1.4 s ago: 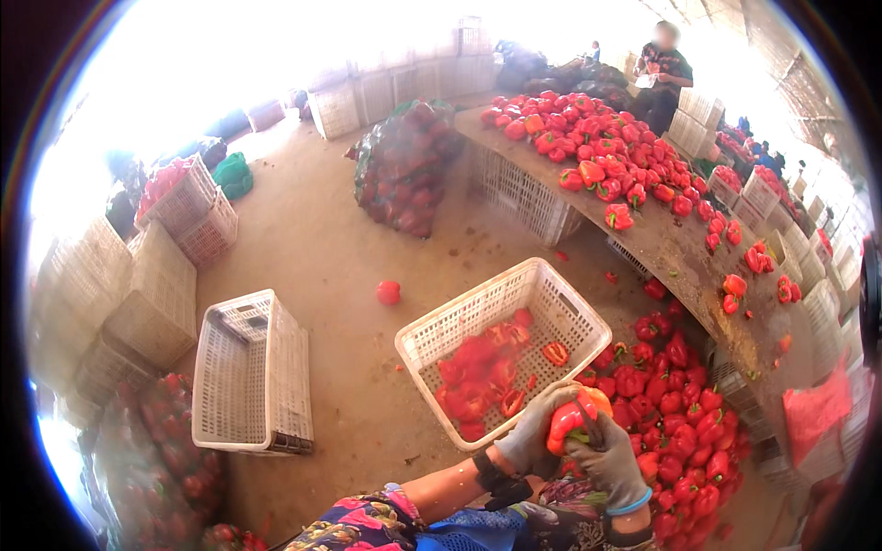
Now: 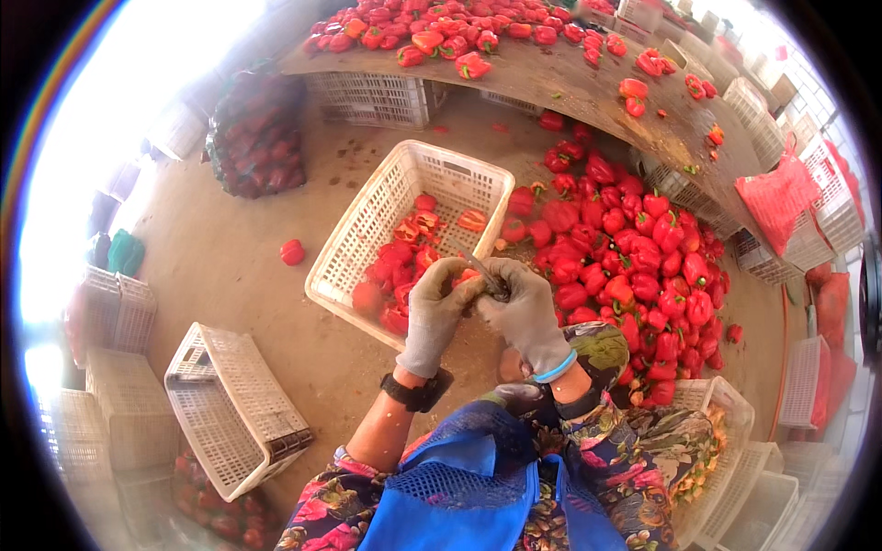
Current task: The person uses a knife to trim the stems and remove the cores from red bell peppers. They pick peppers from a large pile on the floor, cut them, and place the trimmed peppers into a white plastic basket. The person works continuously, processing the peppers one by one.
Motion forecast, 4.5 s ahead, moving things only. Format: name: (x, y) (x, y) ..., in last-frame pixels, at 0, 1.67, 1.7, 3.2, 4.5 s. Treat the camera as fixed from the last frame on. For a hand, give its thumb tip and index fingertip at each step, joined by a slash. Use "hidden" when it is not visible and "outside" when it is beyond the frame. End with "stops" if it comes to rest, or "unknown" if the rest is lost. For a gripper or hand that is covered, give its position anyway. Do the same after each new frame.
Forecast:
small knife: (485, 274) (729, 393) (722, 381) (475, 276) (417, 275)
red bell pepper: hidden hidden hidden (437, 286) (404, 293)
left hand: (476, 282)/(472, 269) (511, 249)/(506, 234) (512, 248)/(507, 235) (416, 262)/(422, 253) (377, 270)/(406, 260)
right hand: (477, 291)/(478, 278) (716, 396)/(720, 402) (714, 384)/(715, 392) (446, 311)/(455, 272) (407, 314)/(406, 281)

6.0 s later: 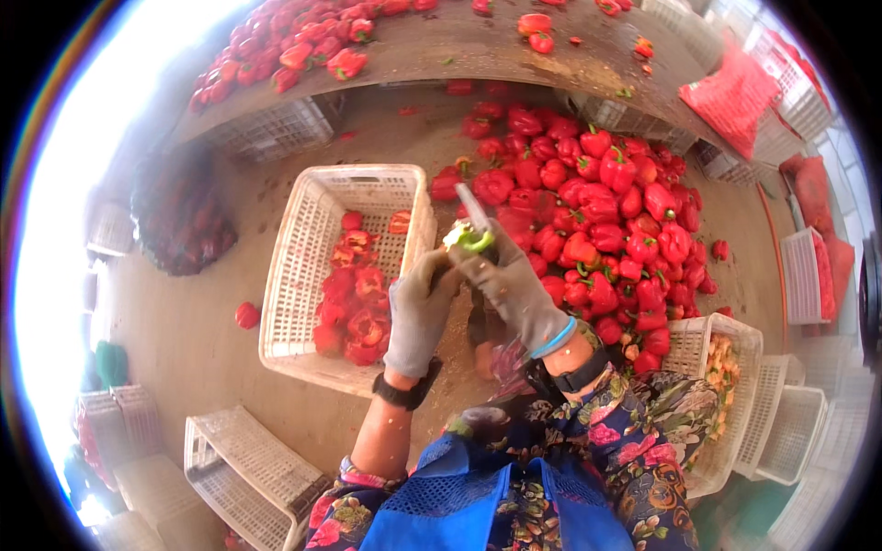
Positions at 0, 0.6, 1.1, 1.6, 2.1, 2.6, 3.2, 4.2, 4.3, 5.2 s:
small knife: (477, 218) (581, 265) (630, 291) (557, 240) (474, 275) (398, 275) (347, 311) (315, 281) (319, 283) (503, 287)
red bell pepper: (492, 186) (492, 186) (488, 181) (517, 233) (435, 316) (366, 320) (316, 329) (302, 309) (306, 314) hidden
left hand: (461, 272)/(453, 261) (433, 264)/(417, 243) (510, 205)/(504, 196) (508, 239)/(521, 216) (425, 291)/(436, 275) (370, 307)/(373, 302) (293, 329)/(298, 313) (309, 303)/(305, 303) (308, 310)/(300, 312) (371, 317)/(359, 303)
right hand: (459, 237)/(459, 235) (730, 324)/(727, 323) (633, 304)/(638, 292) (549, 247)/(550, 224) (451, 308)/(443, 253) (388, 317)/(386, 310) (336, 323)/(344, 309) (318, 316)/(310, 300) (325, 312)/(319, 300) (742, 246)/(748, 224)

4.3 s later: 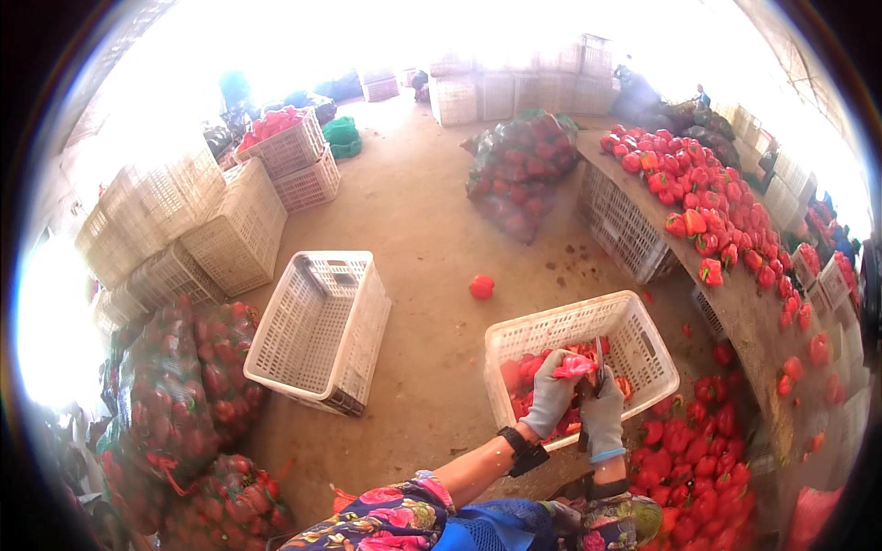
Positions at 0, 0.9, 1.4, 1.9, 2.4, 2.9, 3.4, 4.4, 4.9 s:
small knife: (599, 365) (631, 486) (637, 528) (665, 501) (700, 450) (623, 436) (599, 418) hidden hidden
red bell pepper: hidden hidden hidden (653, 475) (673, 459) (594, 444) (552, 422) (588, 416) (559, 427)
left hand: (582, 368)/(579, 363) (577, 411)/(581, 396) (625, 474)/(632, 453) (657, 473)/(662, 463) (685, 445)/(680, 446) (597, 412)/(609, 430) (533, 390)/(567, 404) (587, 416)/(595, 412) (570, 408)/(579, 415)
right hand: (580, 379)/(586, 370) outside (632, 531)/(626, 539) (655, 495)/(656, 495) (672, 466)/(690, 455) (600, 439)/(610, 433) (561, 426)/(567, 419) (600, 437)/(612, 421) (561, 442)/(572, 424)

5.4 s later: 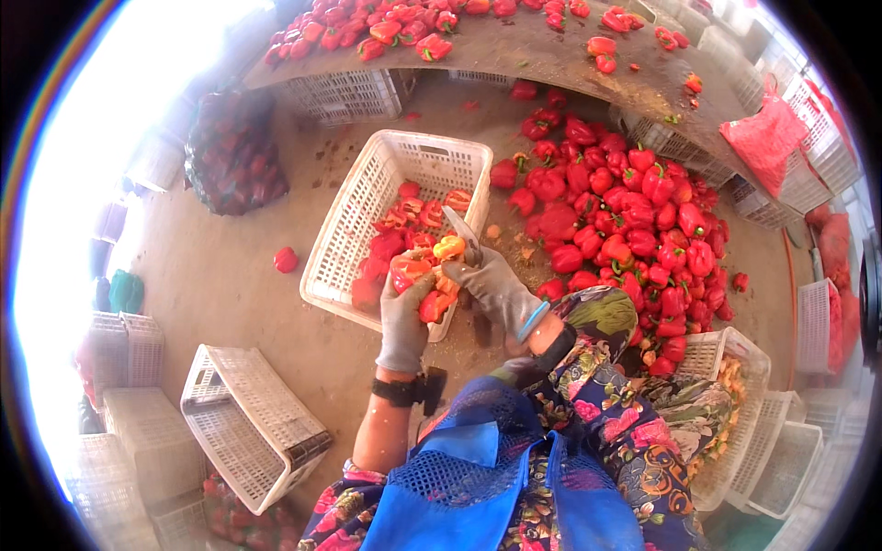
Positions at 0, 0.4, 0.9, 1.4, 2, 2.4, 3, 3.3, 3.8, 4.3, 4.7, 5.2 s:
small knife: (464, 234) (472, 206) (650, 180) (653, 231) (651, 276) (569, 193) (469, 236) (454, 248) (463, 261) (448, 261) (462, 244) (479, 225)
large red bell pepper: hidden hidden hidden (544, 239) (508, 231) (502, 248) (444, 277) (439, 269) (454, 297) (455, 298) (462, 315) (449, 302)
yellowish pepper core: (449, 248) (457, 217) (631, 219) hidden hidden hidden hidden hidden hidden hidden hidden hidden
left hand: (428, 273)/(421, 252) (386, 250)/(369, 233) (396, 236)/(387, 226) (549, 235)/(552, 211) (543, 219)/(542, 208) (536, 285)/(523, 215) (468, 296)/(428, 268) (445, 285)/(418, 261) (446, 320)/(422, 255) (426, 312)/(415, 259) (427, 317)/(428, 271) (429, 287)/(421, 261)
right hand: (442, 262)/(444, 262) (447, 237)/(448, 225) (626, 223)/(625, 202) (691, 340)/(700, 327) (642, 281)/(652, 265) (561, 226)/(547, 199) (455, 270)/(460, 254) (445, 271)/(452, 268) (465, 295)/(454, 276) (445, 308)/(431, 270) (442, 304)/(439, 275) (448, 258)/(450, 255)

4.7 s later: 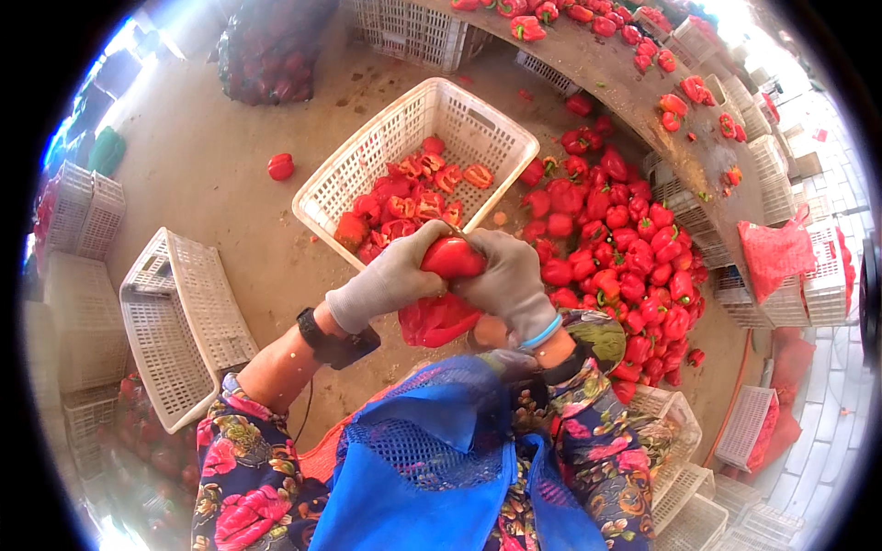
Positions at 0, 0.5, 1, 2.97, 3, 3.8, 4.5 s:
small knife: (502, 221) (523, 210) (541, 200) (498, 225) (493, 227) (648, 208) (646, 293)
large red bell pepper: (444, 287) (434, 268) (405, 230) stops
pepper core with green stem: hidden (472, 227) (515, 220) (474, 227) (471, 231) (640, 237) hidden
left hand: (436, 279)/(453, 233) (443, 249)/(442, 220) (521, 233)/(518, 209) (474, 232)/(484, 210) (470, 232)/(479, 213) (576, 226)/(581, 192) (550, 254)/(555, 238)
right hand: (453, 271)/(460, 241) (467, 228)/(468, 225) (533, 216)/(521, 209) (484, 231)/(481, 221) (480, 236)/(479, 226) (627, 241)/(635, 215) (634, 299)/(639, 292)

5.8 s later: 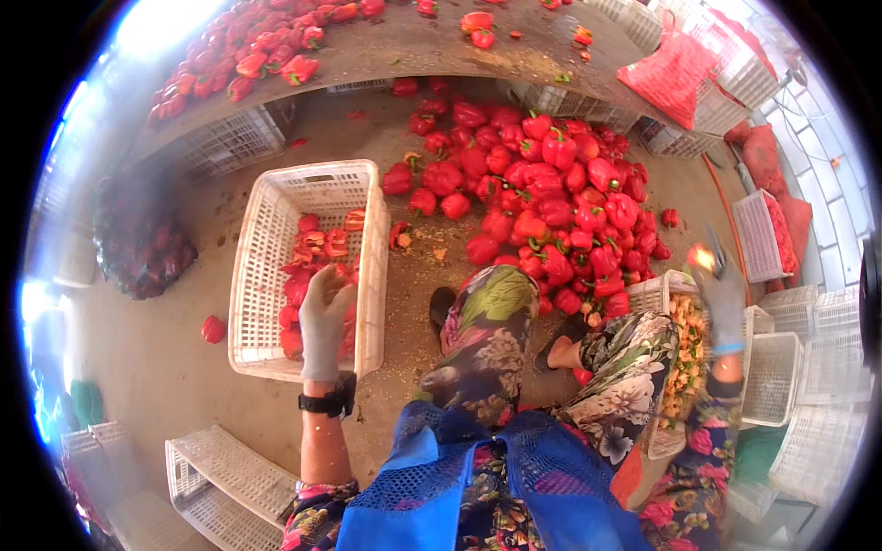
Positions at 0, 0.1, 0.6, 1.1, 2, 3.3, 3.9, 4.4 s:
small knife: (715, 252) (727, 296) (466, 285) hidden hidden hidden hidden hidden
left hand: (350, 288)/(335, 265) (348, 300)/(332, 283) (350, 349)/(336, 346) (373, 334)/(347, 323) (321, 126)/(306, 114) (251, 233)/(264, 235) (274, 47)/(276, 36) (214, 87)/(203, 95)
right hand: (696, 267)/(710, 244) (719, 306)/(731, 285) (466, 295)/(465, 297) (530, 299)/(525, 307) (332, 198)/(326, 203) (312, 107)/(304, 128) (275, 42)/(244, 81) (273, 41)/(261, 59)

